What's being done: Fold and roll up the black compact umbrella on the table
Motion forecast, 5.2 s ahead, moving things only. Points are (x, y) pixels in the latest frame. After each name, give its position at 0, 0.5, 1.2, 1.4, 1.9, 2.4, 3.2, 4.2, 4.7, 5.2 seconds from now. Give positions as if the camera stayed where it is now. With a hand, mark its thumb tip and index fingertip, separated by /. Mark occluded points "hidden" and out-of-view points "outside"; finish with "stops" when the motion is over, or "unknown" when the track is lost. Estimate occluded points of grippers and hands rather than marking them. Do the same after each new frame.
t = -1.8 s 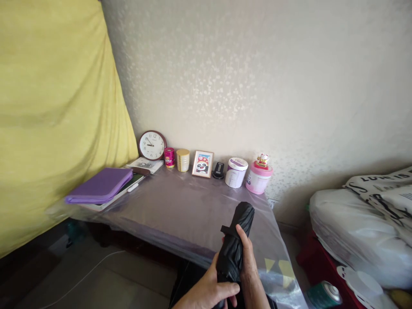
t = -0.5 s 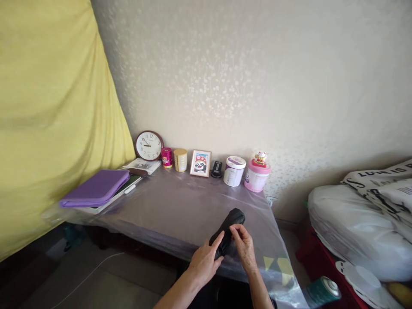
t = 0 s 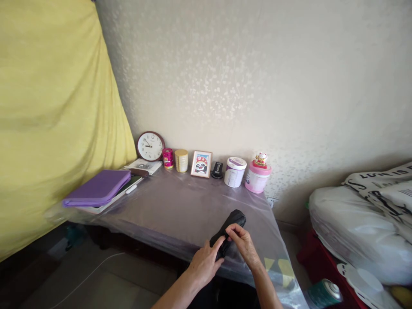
black compact umbrella: (228, 232) (225, 235) (224, 235) (225, 235) (226, 236) (224, 237) (220, 232) (252, 222) (235, 218) (231, 218)
left hand: (222, 260)/(224, 237) (218, 266)/(215, 234) (210, 273)/(210, 238) (209, 274)/(211, 239) (208, 269)/(212, 240) (210, 264)/(208, 238) (205, 252)/(205, 233) (215, 245)/(210, 249) (222, 242)/(220, 247) (225, 245)/(224, 234)
right hand: (228, 229)/(227, 233) (220, 226)/(221, 231) (224, 231)/(215, 224) (229, 232)/(223, 231) (257, 237)/(255, 235) stops

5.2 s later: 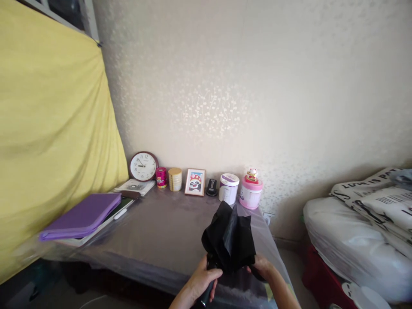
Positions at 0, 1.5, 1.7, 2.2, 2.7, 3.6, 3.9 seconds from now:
black compact umbrella: (227, 239) (236, 254) (237, 253) (232, 253) (232, 256) (231, 258) (232, 260)
left hand: (221, 271)/(220, 259) (219, 256)/(225, 233) (219, 244)/(229, 230) (206, 255)/(206, 247) (214, 292)/(207, 257) (218, 303)/(222, 265) (221, 306)/(219, 265)
right hand: (242, 254)/(239, 257) (239, 215)/(235, 213) (239, 213)/(236, 212) (238, 215)/(230, 207) (232, 216)/(228, 216) (223, 226)/(220, 228) (221, 237)/(216, 236)

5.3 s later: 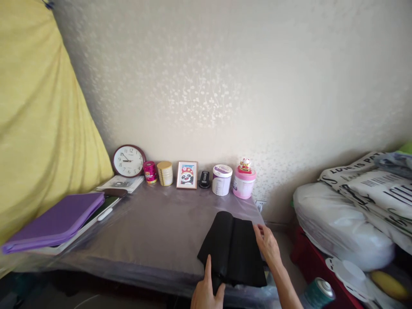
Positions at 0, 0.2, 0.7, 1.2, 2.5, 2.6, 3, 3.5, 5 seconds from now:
left hand: (218, 284)/(207, 255) (219, 281)/(207, 253) (220, 283)/(209, 253) (221, 282)/(208, 257) (218, 282)/(207, 255) (218, 283)/(207, 255) (218, 281)/(208, 254) (217, 275)/(207, 252) (218, 280)/(207, 253)

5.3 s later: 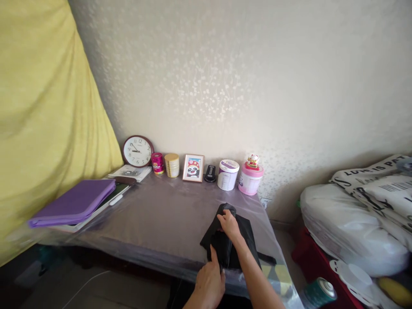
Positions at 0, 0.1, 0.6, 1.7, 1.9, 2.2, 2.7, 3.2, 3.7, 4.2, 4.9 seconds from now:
left hand: (220, 270)/(211, 246) (220, 270)/(211, 247) (221, 268)/(215, 238) (221, 266)/(211, 240) (222, 266)/(211, 240) (222, 266)/(211, 240) (221, 266)/(210, 241) (221, 264)/(210, 241) (220, 268)/(210, 242) (219, 272)/(210, 243) (217, 272)/(212, 239)
right hand: (220, 215)/(221, 211) (218, 217)/(219, 213) (216, 223)/(212, 223) (253, 219)/(252, 219) (254, 225)/(251, 228) (250, 224)/(249, 228) (249, 225)/(249, 227) (246, 223)/(244, 225) (222, 214)/(223, 211) (218, 218)/(217, 215) (223, 226)/(218, 222)

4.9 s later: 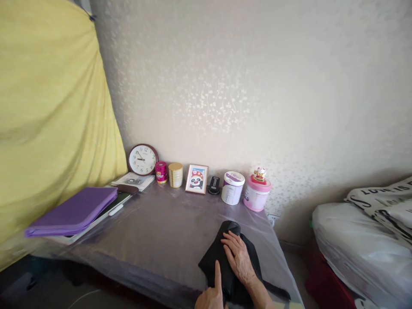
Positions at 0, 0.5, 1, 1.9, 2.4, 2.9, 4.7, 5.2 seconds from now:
black compact umbrella: (229, 262) (230, 261) (231, 262) (229, 261) (225, 260) (225, 261) (242, 257) (229, 262)
left hand: (220, 307)/(215, 263) (220, 306)/(214, 263) (222, 290)/(210, 258) (220, 298)/(211, 261) (220, 302)/(212, 267) (223, 306)/(216, 263) (221, 290)/(226, 296) (220, 296)/(221, 296)
right hand: (227, 247)/(221, 242) (226, 236)/(221, 234) (266, 252)/(262, 255) (245, 234)/(241, 234) (223, 232)/(223, 229) (219, 238)/(217, 236) unknown

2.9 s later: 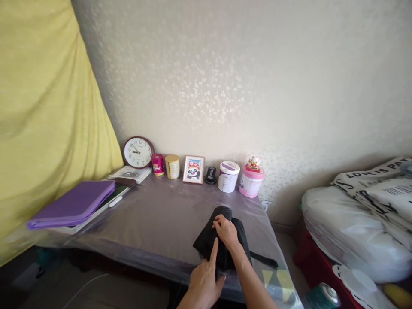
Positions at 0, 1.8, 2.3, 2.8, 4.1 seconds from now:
black compact umbrella: (221, 240) (236, 234) (225, 240) (232, 245) (230, 245)
left hand: (220, 276)/(214, 242) (217, 260)/(222, 266) (217, 267)/(218, 268) (223, 274)/(218, 257) (224, 279)/(213, 252)

